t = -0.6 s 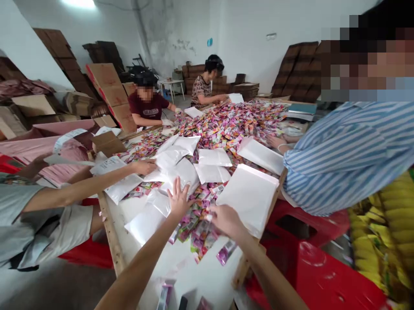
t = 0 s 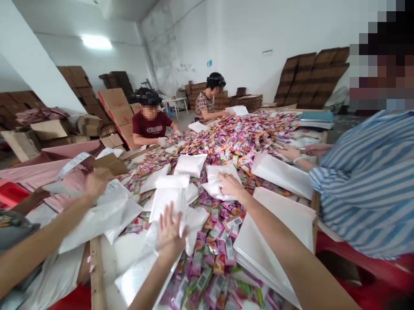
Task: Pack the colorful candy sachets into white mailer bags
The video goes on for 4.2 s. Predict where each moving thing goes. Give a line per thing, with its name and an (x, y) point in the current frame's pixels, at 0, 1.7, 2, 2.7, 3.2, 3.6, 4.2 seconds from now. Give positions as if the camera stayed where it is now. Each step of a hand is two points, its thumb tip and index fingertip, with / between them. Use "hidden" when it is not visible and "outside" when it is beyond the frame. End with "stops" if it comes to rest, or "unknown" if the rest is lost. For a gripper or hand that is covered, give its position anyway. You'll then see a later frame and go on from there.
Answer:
filled white mailer bag: (220, 188) (166, 176) stops
right hand: (222, 187)/(218, 174) (220, 171)/(224, 154) (220, 166)/(221, 160) (216, 200)/(206, 196) (214, 178)/(209, 175) (201, 154)/(209, 144) (219, 168)/(217, 166)

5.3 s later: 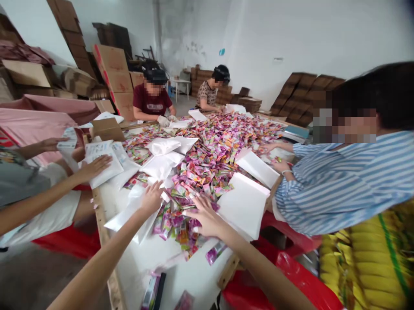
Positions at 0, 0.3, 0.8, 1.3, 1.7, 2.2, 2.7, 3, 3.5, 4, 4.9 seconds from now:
bunch of colorful candy sachets: hidden hidden hidden (156, 206) (174, 205) (160, 196) (181, 225) (148, 213) (171, 212) (185, 245) (117, 251)
bunch of colorful candy sachets: hidden hidden (205, 209) (211, 195) (192, 203) (211, 198) (220, 199) (226, 199) (228, 234) (206, 217) (232, 227)
left hand: (160, 198)/(165, 191) (146, 234)/(152, 230) (167, 219)/(171, 215) (163, 204)/(162, 200) (178, 207)/(181, 201) (170, 197)/(168, 194) (182, 226)/(183, 228) (162, 215)/(160, 214) (178, 216)/(175, 217) (188, 253)/(190, 252) (141, 243)/(134, 242)
right hand: (196, 230)/(185, 213) (205, 260)/(196, 261) (206, 212)/(201, 207) (208, 198)/(206, 196) (190, 209)/(193, 206) (207, 200)/(207, 200) unknown

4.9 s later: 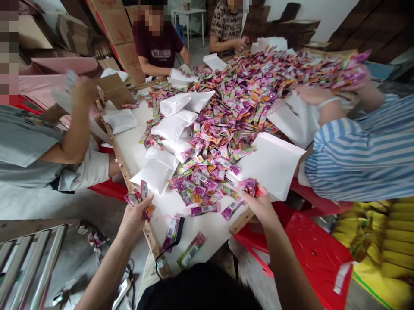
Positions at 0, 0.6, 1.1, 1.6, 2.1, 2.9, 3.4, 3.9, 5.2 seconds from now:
bunch of colorful candy sachets: (140, 200) (177, 189) (152, 182) (189, 152) (159, 149) (171, 152) (179, 153) (193, 130) (192, 180)
bunch of colorful candy sachets: (249, 188) (206, 175) (241, 178) (225, 160) (248, 153) (239, 160) (245, 150) (224, 129) (217, 181)
left hand: (159, 195)/(154, 194) (185, 198)/(181, 200) (160, 180)/(159, 181) (196, 155)/(193, 155) (174, 149)/(174, 150) unknown
right hand: (237, 190)/(237, 185) (206, 178)/(206, 178) (242, 179)/(245, 174) (223, 163)/(227, 164) (243, 154)/(247, 148) (233, 164)/(236, 157) (231, 154)/(236, 146) (222, 137)/(221, 134) (209, 187)/(208, 184)

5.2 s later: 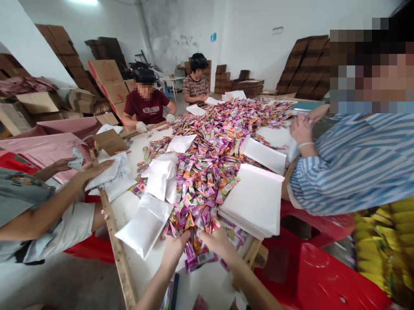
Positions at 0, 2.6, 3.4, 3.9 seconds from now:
bunch of colorful candy sachets: (182, 224) (175, 211) hidden hidden
bunch of colorful candy sachets: (206, 222) (205, 206) (206, 246) (238, 246)
left hand: (192, 230)/(191, 228) (187, 218)/(185, 220) (202, 254)/(198, 242) (233, 247)/(224, 233)
right hand: (200, 231)/(198, 227) (202, 215)/(202, 203) (195, 269)/(193, 242) (229, 259)/(228, 241)

